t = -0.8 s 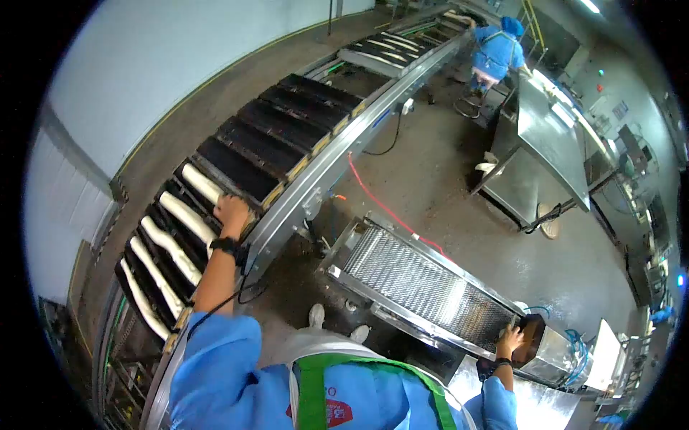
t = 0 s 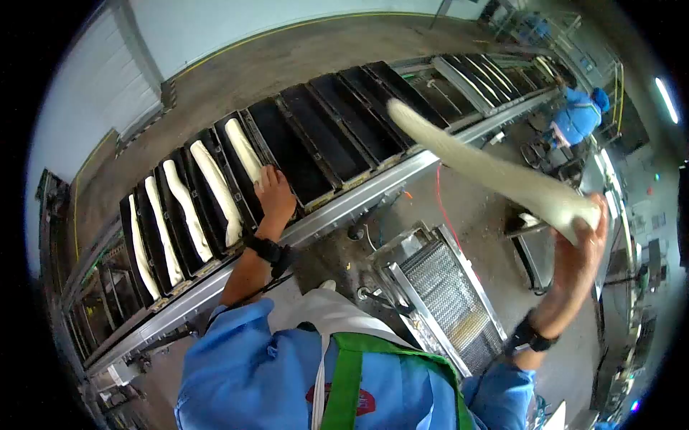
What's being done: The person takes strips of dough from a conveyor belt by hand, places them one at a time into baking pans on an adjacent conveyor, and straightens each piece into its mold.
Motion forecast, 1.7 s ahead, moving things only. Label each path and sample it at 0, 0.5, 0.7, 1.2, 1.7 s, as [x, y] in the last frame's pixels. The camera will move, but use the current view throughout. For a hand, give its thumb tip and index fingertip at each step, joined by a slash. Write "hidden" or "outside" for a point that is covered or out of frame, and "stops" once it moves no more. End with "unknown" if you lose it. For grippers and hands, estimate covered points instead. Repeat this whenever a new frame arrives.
long white dough strip: [497, 174] [311, 140] [335, 135] [352, 128] [361, 126]
long white dough strip: [249, 158] [249, 180] stops
left hand: [288, 190]/[277, 173] [326, 175]/[311, 161] [349, 164]/[333, 147] [372, 138]/[363, 143] [387, 151]/[377, 156]
right hand: [578, 222]/[584, 193] [369, 203]/[365, 182] [435, 238]/[437, 225] [492, 335]/[499, 329] [500, 344]/[510, 338]

